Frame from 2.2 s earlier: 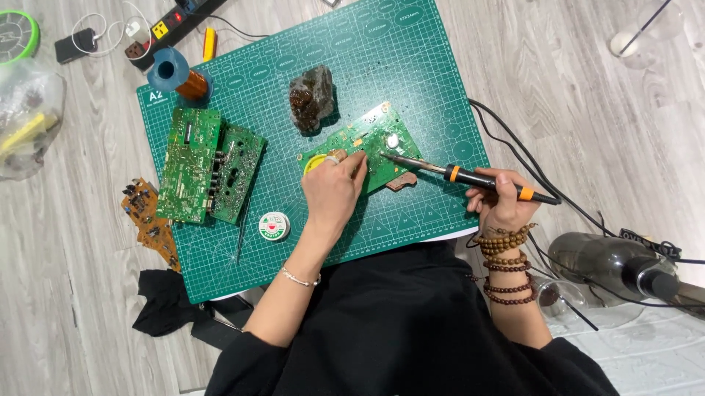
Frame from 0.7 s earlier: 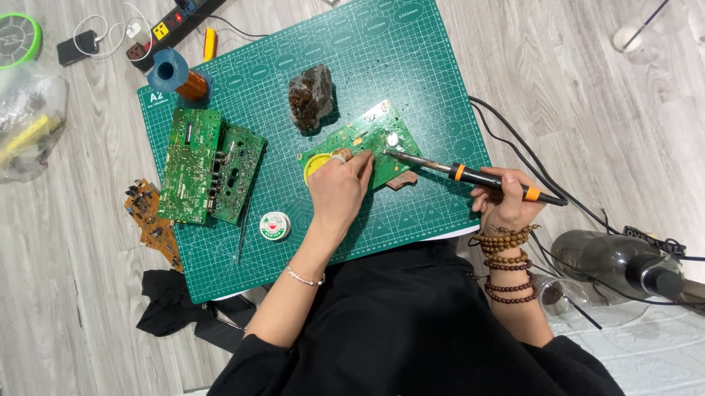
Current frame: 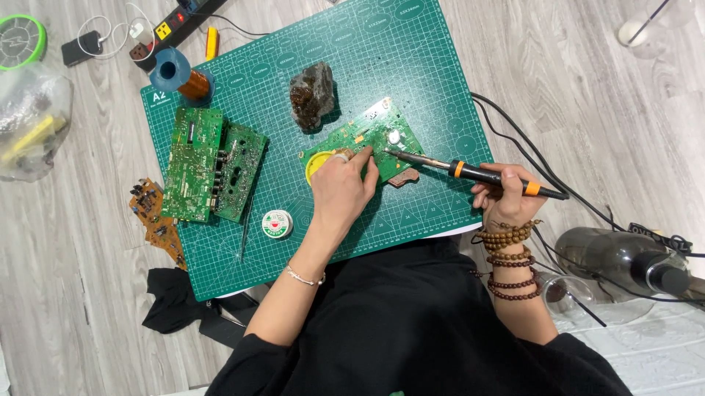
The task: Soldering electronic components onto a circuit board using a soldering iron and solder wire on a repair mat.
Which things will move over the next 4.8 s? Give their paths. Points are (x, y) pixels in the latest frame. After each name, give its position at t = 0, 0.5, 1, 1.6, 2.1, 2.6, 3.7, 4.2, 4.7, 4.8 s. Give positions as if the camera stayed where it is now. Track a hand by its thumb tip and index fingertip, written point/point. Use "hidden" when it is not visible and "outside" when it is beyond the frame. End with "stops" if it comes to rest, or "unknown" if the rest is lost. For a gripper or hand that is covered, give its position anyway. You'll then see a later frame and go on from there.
left hand: (370, 160)/(370, 151) (364, 160)/(362, 158) (355, 157)/(354, 157) (356, 160)/(355, 160) (359, 156)/(359, 156) (360, 156)/(361, 156) (362, 155)/(362, 156) (365, 154)/(364, 156) stops

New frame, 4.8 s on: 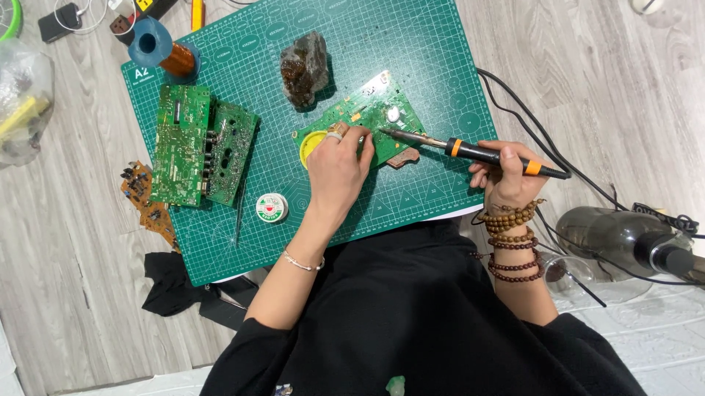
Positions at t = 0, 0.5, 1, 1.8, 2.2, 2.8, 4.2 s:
thin solder wire: (372, 132) (375, 131) (375, 131) (354, 143) (344, 148) (349, 148) (339, 157)
left hand: (368, 134)/(367, 136) (371, 133)/(370, 134) (374, 134)/(371, 131) (330, 158)/(333, 152) (337, 154)/(339, 154) (342, 153)/(345, 153) (336, 159)/(338, 159)
right hand: (510, 145)/(487, 142) (512, 146)/(487, 143) (512, 147)/(487, 144) (516, 149)/(491, 148) (518, 147)/(494, 144) (514, 144)/(490, 140) (532, 148)/(504, 146)

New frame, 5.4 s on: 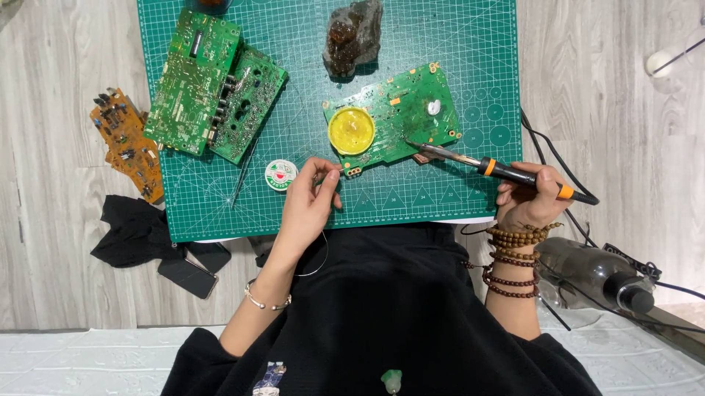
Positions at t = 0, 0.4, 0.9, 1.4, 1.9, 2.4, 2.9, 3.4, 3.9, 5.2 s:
black and orange soldering iron: (501, 171) (505, 169) (507, 170) (510, 170) (511, 170) (515, 169) (522, 164) (519, 169) (516, 175) (524, 165)
thin solder wire: (324, 231) (325, 233) (329, 236) (332, 240) (333, 241) (338, 241) (334, 238) (389, 130) (385, 129) (386, 122)
green circuit board with a white round patch: (393, 118) (395, 118) (400, 119) (404, 119) (405, 118) (411, 116) stops
round yellow flux dish: (350, 130) (353, 132) (359, 138) (366, 141) (366, 141) (374, 141) stops
left hand: (332, 171)/(336, 174) (333, 173)/(338, 176) (345, 176)/(349, 179) (355, 178)/(358, 180) (354, 180)/(358, 182) (366, 179)/(370, 181) (359, 183)/(360, 184) (381, 132)/(379, 133) (377, 126)/(377, 129) (377, 120)/(379, 123)
right hand: (551, 170)/(521, 165) (556, 171)/(526, 165) (558, 173)/(527, 165) (561, 175)/(531, 165) (562, 175)/(531, 167) (564, 175)/(534, 166) (576, 171)/(544, 162) (577, 170)/(541, 166) (579, 177)/(542, 170) (588, 167)/(551, 161)

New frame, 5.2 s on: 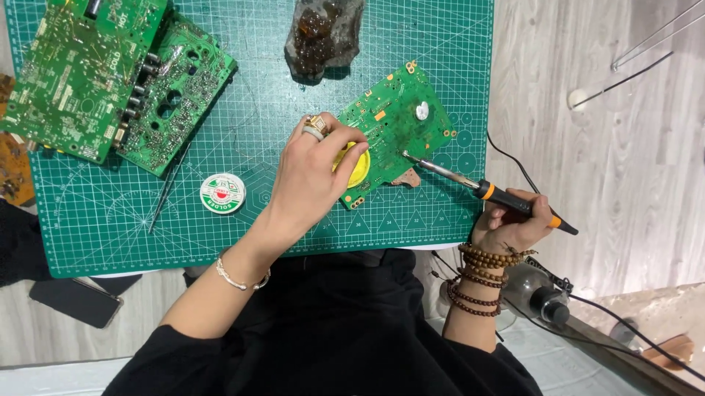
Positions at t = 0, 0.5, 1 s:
thin solder wire: (372, 145) (378, 147) (389, 134)
left hand: (363, 143)/(363, 145) (369, 145)/(371, 147) (381, 132)/(384, 130)

